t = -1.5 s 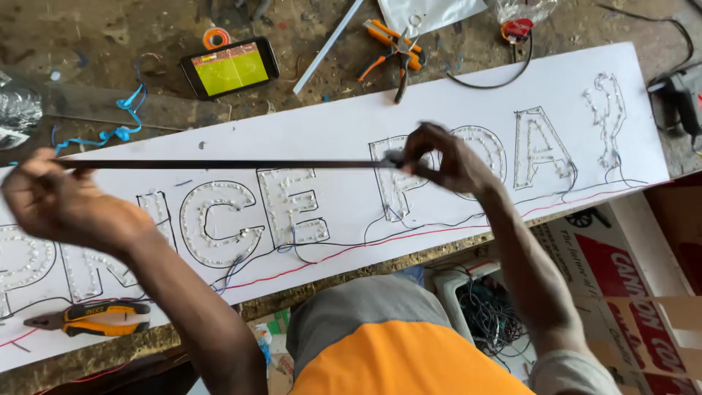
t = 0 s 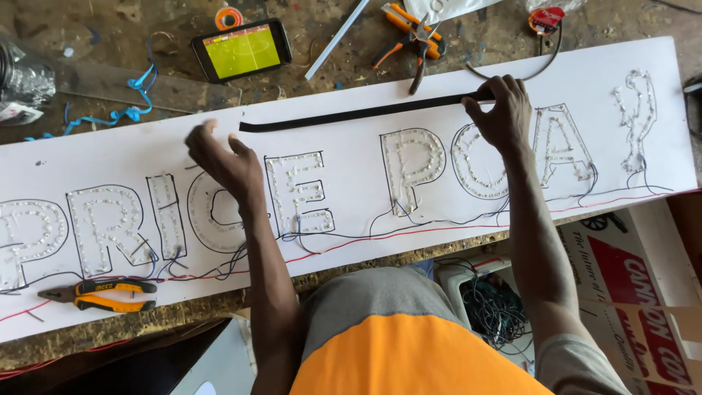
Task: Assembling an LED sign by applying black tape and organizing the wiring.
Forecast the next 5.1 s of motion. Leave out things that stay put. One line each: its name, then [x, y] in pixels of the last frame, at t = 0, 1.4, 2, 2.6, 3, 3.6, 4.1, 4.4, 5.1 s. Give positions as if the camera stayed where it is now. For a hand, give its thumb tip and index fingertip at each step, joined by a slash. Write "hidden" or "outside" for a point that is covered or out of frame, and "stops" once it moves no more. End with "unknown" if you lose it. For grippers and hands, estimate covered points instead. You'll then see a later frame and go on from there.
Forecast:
roll of black tape: [486, 94] [490, 91] [552, 72] [569, 68] [601, 63] [606, 64] [628, 55] [630, 58] [675, 56]
left hand: [230, 137]/[212, 120] [471, 118]/[437, 101] [472, 115]/[442, 93] [559, 107]/[531, 80] [565, 105]/[532, 80] [593, 107]/[580, 76] [625, 104]/[611, 76] [635, 104]/[619, 75] [660, 104]/[632, 68]
right hand: [465, 101]/[481, 94] [491, 103]/[482, 88] [547, 82]/[551, 74] [570, 80]/[564, 65] [595, 78]/[590, 60] [607, 67]/[604, 58] [628, 63]/[643, 44] [628, 59]/[639, 40] [676, 58]/outside

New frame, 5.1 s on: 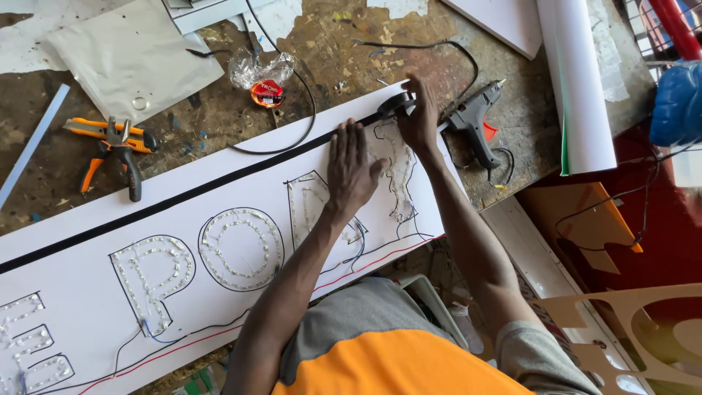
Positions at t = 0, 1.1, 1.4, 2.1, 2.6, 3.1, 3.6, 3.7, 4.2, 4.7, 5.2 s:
orange utility knife: [110, 134] [110, 134] [110, 134] [110, 134] [110, 134] [142, 119] [115, 204] [92, 228] [113, 251] [30, 293] outside
left hand: [387, 159]/[358, 124] [340, 193]/[313, 161] [260, 221]/[247, 202] [101, 271]/[120, 261] [88, 271]/[105, 257] [78, 304]/[107, 284] [91, 313]/[106, 297] [97, 313]/[113, 298] [36, 292]/outside outside [14, 315]/outside
right hand: [402, 105]/[406, 74] [405, 129]/[415, 77] [307, 170]/[292, 143] [148, 257]/[136, 257] [157, 184]/[141, 168] [155, 145]/[158, 141] [130, 217]/[129, 190] [108, 241]/[106, 218] [116, 268]/[111, 250] [29, 311]/[37, 295] [2, 320]/outside

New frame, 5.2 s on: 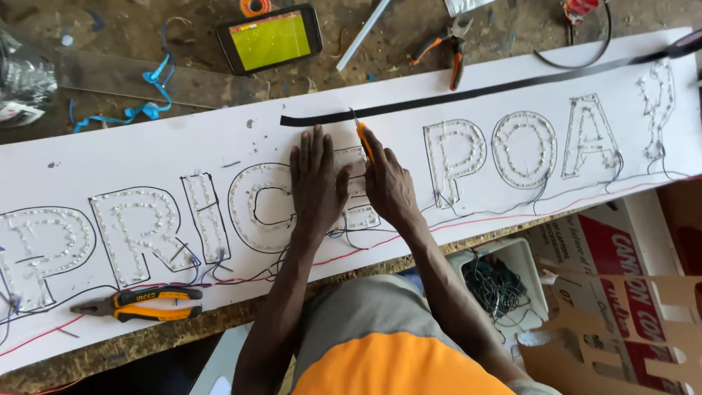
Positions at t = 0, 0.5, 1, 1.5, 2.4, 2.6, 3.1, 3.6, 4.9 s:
orange utility knife: [364, 140] [374, 148] [385, 171] [346, 170] [327, 175] [337, 181] [342, 186] [343, 187] [339, 202]
small black knife end cap: hidden hidden hidden [360, 211] [385, 169] [377, 156] [361, 149] [359, 151] [354, 168]
left hand: [351, 166]/[330, 137] [353, 164]/[331, 135] [363, 156]/[366, 141] [332, 142]/[344, 146] [332, 183]/[335, 193] [343, 189]/[342, 201] [348, 194]/[348, 205] [345, 199]/[347, 210] [341, 208]/[344, 215]
right hand: [371, 163]/[364, 127] [382, 180]/[371, 143] [391, 178]/[380, 155] [351, 225]/[364, 161] [394, 169]/[372, 159] [379, 163]/[372, 143] [364, 152]/[353, 130] [363, 151]/[348, 131] [361, 171]/[345, 148]

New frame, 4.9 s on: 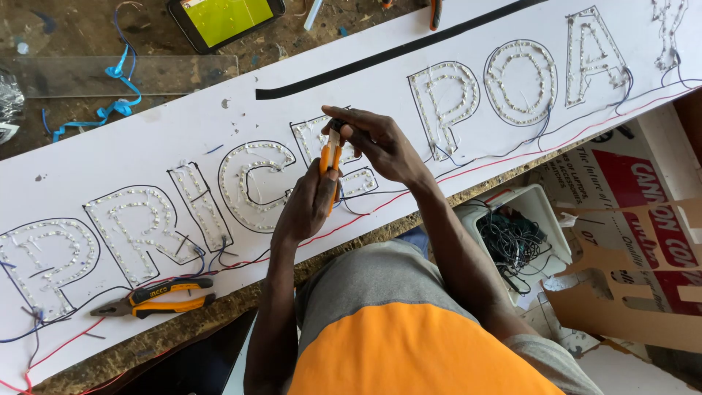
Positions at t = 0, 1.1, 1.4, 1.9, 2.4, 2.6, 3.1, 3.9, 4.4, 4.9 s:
orange utility knife: [330, 167] [331, 172] [332, 174] [334, 176] [336, 183] [337, 184] [337, 181] [330, 183] [337, 181] [319, 161]
small black knife end cap: [337, 126] [342, 131] [341, 133] [344, 136] [348, 139] [349, 139] [351, 135] [348, 137] [359, 129] [367, 123]
left hand: [334, 172]/[339, 180] [336, 173]/[339, 188] [335, 174]/[340, 189] [337, 176]/[343, 192] [340, 181]/[347, 198] [342, 183]/[350, 200] [342, 178]/[349, 194] [335, 181]/[344, 195] [339, 175]/[351, 187] [322, 151]/[340, 159]
right hand: [344, 128]/[324, 107] [346, 129]/[330, 120] [347, 129]/[332, 123] [349, 131]/[333, 129] [350, 131]/[356, 161] [353, 130]/[351, 161] [356, 127]/[357, 156] [350, 127]/[353, 155] [364, 115]/[356, 139] [375, 115]/[355, 105]

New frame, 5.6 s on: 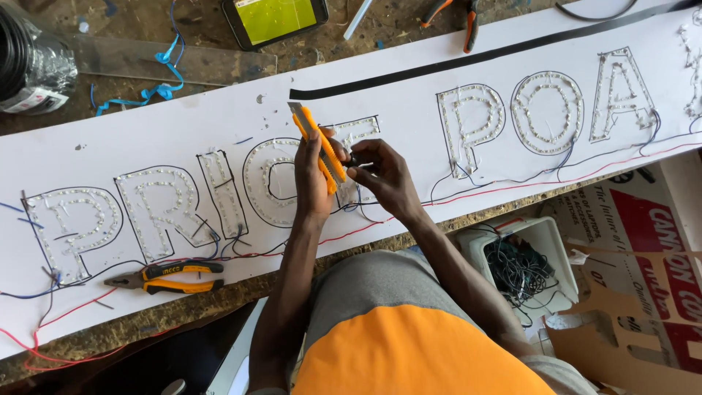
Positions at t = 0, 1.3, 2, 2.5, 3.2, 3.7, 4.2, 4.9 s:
orange utility knife: [319, 148] [320, 141] [380, 152] [385, 152] [383, 104] [381, 102] [378, 99] [377, 98]
left hand: [314, 132]/[331, 134] [316, 122]/[327, 126] [391, 138]/[394, 131] [390, 147]/[400, 134] [362, 137]/[349, 110] stops
right hand: [344, 174]/[351, 149] [354, 161]/[349, 160] [387, 156]/[366, 154] [392, 148]/[380, 158] [389, 122]/[382, 91] [388, 121]/[379, 90] [387, 123]/[376, 92] [391, 119]/[375, 95]

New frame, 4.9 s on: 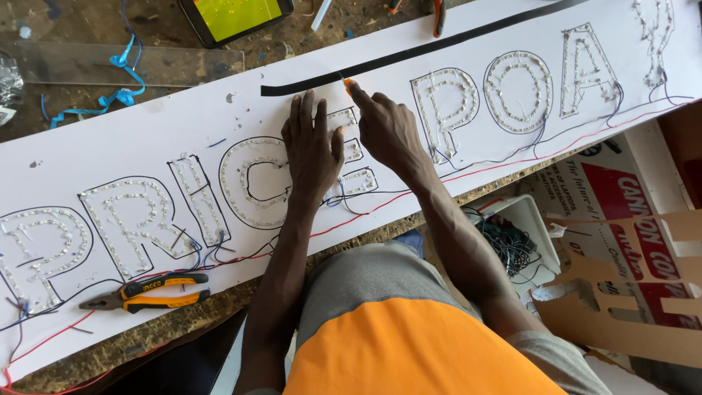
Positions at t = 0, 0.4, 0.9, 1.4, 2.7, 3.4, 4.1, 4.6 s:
orange utility knife: [351, 89] [361, 102] [356, 94] [386, 95] [433, 83] [500, 48] [497, 39] [541, 48]
left hand: [339, 129]/[323, 103] [341, 129]/[325, 103] [341, 130]/[324, 103] [378, 128]/[369, 105] [410, 117]/[389, 83] [487, 81]/[469, 52] [493, 70]/[474, 44] [511, 73]/[504, 49]
right hand: [367, 110]/[349, 85] [376, 122]/[359, 95] [366, 114]/[354, 82] [389, 114]/[383, 79] [440, 100]/[427, 70] [502, 68]/[498, 36] [507, 66]/[498, 34] [540, 69]/[541, 34]

